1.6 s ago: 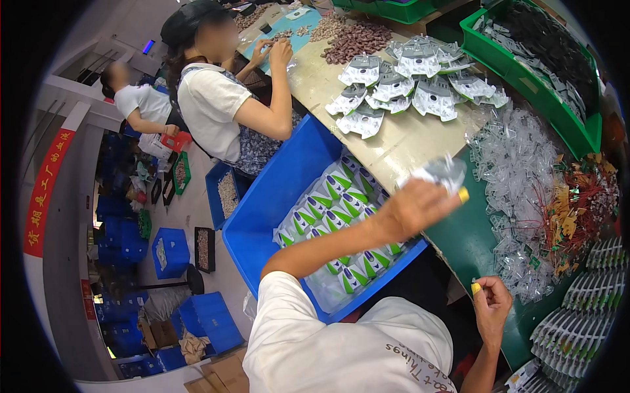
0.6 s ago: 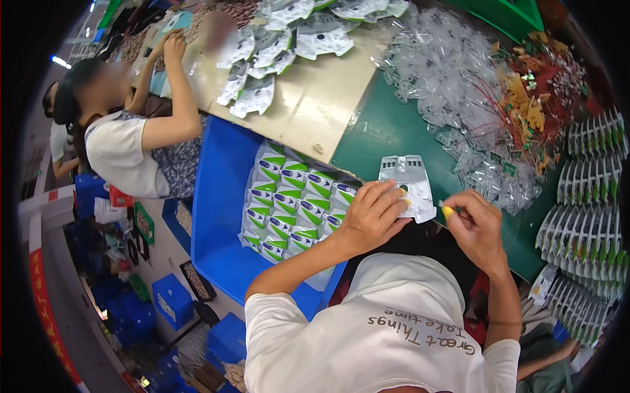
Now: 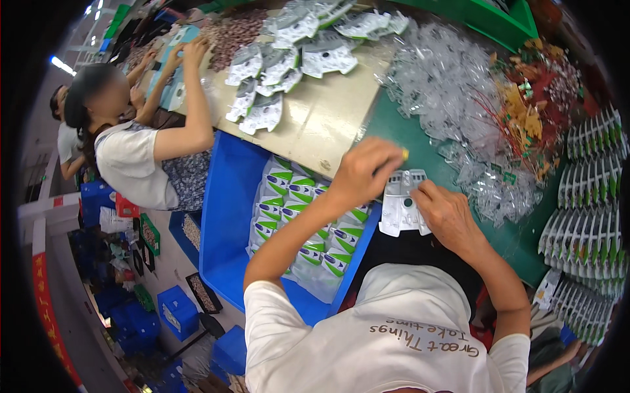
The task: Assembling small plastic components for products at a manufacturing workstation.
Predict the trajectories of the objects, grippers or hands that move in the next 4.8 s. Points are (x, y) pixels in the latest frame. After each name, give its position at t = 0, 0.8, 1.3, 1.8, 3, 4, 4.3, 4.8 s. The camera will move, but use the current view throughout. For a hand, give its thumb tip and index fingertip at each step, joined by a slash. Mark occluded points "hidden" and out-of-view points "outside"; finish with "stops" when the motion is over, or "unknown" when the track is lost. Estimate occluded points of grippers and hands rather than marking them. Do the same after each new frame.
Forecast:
white and grey plastic shell: (405, 202) (415, 213) (414, 211) (419, 216) (429, 216) (484, 258) (547, 298) (551, 293)
small green circuit board with wires: hidden hidden hidden hidden (420, 219) (451, 266) (527, 298) (532, 290)
clear plastic insert: hidden (397, 159) (408, 190) (420, 193) (421, 187) (460, 227) (548, 275) (546, 268)
left hand: (399, 167)/(401, 157) (378, 186)/(393, 168) (392, 213)/(403, 200) (406, 214)/(415, 202) (412, 211)/(436, 189) outside outside unknown
right hand: (426, 207)/(423, 201) (436, 211)/(430, 202) (435, 212)/(428, 202) (435, 211)/(432, 205) (436, 240)/(431, 230) (492, 280)/(501, 275) (537, 317)/(542, 315) (540, 311)/(545, 311)

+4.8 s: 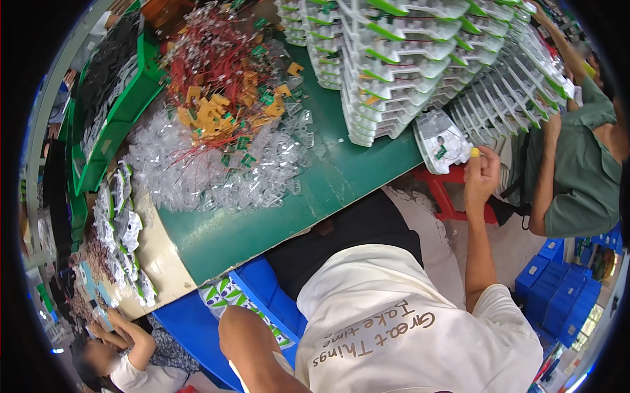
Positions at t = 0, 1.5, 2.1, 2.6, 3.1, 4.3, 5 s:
white and grey plastic shell: (129, 231) (129, 231) (129, 231) (129, 231) (129, 231) (129, 220) (239, 250)
small green circuit board with wires: hidden (275, 150) (283, 161) (283, 159) (284, 157) (293, 145) (293, 149)
right hand: (473, 154)/(479, 147) (321, 145)/(319, 137) (320, 185)/(315, 181) (324, 198)/(317, 196) (284, 201)/(278, 194) (279, 197)/(274, 196) (282, 209)/(276, 210)

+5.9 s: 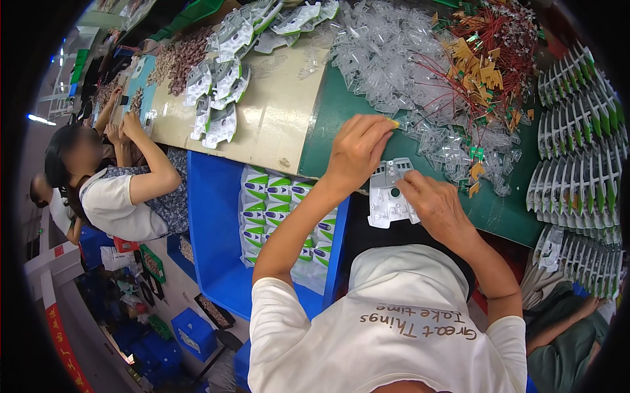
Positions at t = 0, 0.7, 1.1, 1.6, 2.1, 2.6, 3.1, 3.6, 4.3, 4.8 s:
white and grey plastic shell: (394, 193) (396, 196) (392, 198) (394, 199) (398, 198) (401, 198) (399, 201) (417, 200) hidden hidden
small green circuit board with wires: hidden hidden hidden hidden hidden hidden (397, 205) (403, 206) hidden (616, 266)
clear plastic insert: (402, 125) (357, 154) (362, 154) (397, 173) (397, 170) (399, 168) (397, 168) (403, 164) hidden hidden
left hand: (389, 137)/(390, 127) (346, 135)/(348, 120) (359, 165)/(358, 153) (387, 197)/(394, 184) (391, 193)/(393, 174) (391, 193)/(413, 170) (387, 191)/(408, 168) (389, 187)/(409, 165) (391, 147)/(396, 137) (389, 148)/(394, 139)
right hand: (416, 198)/(404, 185) (416, 199)/(409, 190) (417, 196)/(409, 185) (418, 193)/(410, 184) (418, 207)/(418, 187) (431, 202)/(425, 190) (420, 221)/(411, 211) (440, 209)/(442, 196) unknown

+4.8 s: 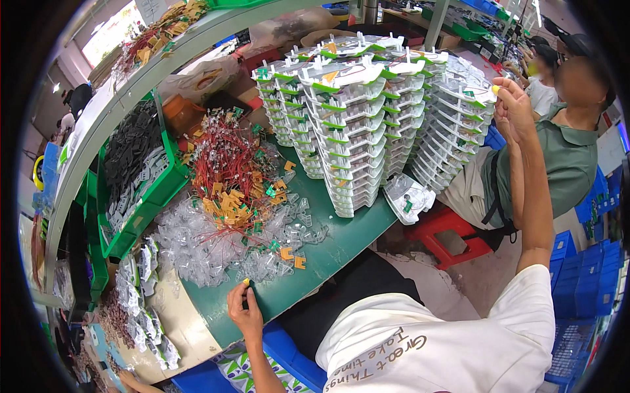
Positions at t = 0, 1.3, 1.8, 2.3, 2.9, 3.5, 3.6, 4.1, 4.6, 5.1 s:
white and grey plastic shell: (147, 325) (147, 325) (147, 325) (147, 325) (147, 325) (147, 325) (147, 325) (147, 325) (146, 320) (225, 315)
small orange circuit board with wires: hidden (272, 261) (272, 260) (276, 259) (272, 257) hidden hidden hidden (287, 249) (289, 247)
left hand: (248, 291)/(245, 284) (255, 288)/(251, 284) (232, 293)/(228, 280) (246, 296)/(240, 287) (251, 296)/(239, 291) (257, 290)/(251, 287) (258, 293)/(254, 287) (206, 313)/(190, 307) (155, 322)/(149, 317) (250, 325)/(237, 318)
right hand: (496, 87)/(491, 80) (227, 233)/(222, 230) (281, 268)/(274, 268) (287, 270)/(280, 270) (263, 290)/(255, 285) (267, 283)/(262, 284) (267, 285)/(262, 286) (276, 268)/(271, 268) (284, 283)/(282, 283) (288, 279)/(284, 279)

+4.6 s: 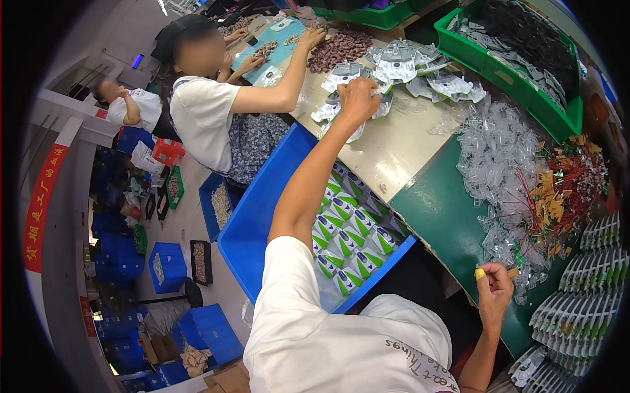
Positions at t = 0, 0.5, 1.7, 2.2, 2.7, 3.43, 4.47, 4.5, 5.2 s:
white and grey plastic shell: (372, 88) (448, 216) (453, 263) (454, 260) (455, 263) (458, 262) (463, 262) stops
small orange circuit board with wires: (512, 273) (514, 276) hidden hidden hidden hidden hidden hidden (444, 278)
clear plastic insert: hidden hidden (473, 170) (444, 220) (457, 239) (463, 246) (465, 241) stops
left hand: (375, 100)/(375, 90) (432, 239)/(443, 228) (458, 181)/(471, 172) (423, 238)/(437, 227) (436, 248)/(448, 238) (441, 258)/(455, 251) (446, 259)/(475, 245) (446, 259)/(474, 245) (448, 255)/(474, 239)
right hand: (479, 273)/(481, 271) (486, 279)/(487, 275) (468, 269)/(466, 259) (470, 266)/(468, 256) (471, 270)/(468, 258) (465, 270)/(465, 259) (470, 284)/(473, 272) (470, 288)/(472, 274) (472, 290)/(479, 280)

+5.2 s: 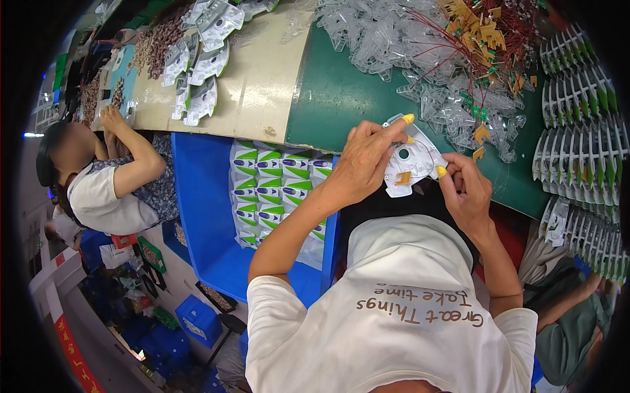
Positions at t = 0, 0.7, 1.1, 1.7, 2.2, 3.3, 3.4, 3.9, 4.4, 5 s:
white and grey plastic shell: (411, 155) (549, 231) (552, 223) (559, 227) stops
small orange circuit board with wires: (403, 179) (535, 249) (542, 233) hidden hidden hidden hidden hidden hidden hidden
clear plastic insert: (396, 125) (553, 207) (555, 204) hidden hidden hidden hidden hidden hidden hidden
small green circuit board with wires: hidden hidden hidden hidden hidden (452, 159) (454, 155) (444, 146) (453, 150) (439, 151)
left hand: (391, 151)/(407, 118) (464, 184)/(476, 178) (470, 206)/(486, 201) (522, 362)/(558, 388) (434, 186)/(449, 182) (437, 181)/(447, 162) (436, 180)/(447, 161) (423, 175)/(433, 166) (441, 170)/(449, 158) (426, 166)/(431, 157)
right hand: (444, 174)/(445, 160) (548, 261)/(553, 258) (554, 254)/(559, 251) (479, 134)/(483, 121) (478, 112)/(477, 114) (475, 114)/(477, 105) (477, 116)/(479, 108) (477, 122)/(480, 113) (483, 116)/(483, 103) (451, 72)/(450, 64)

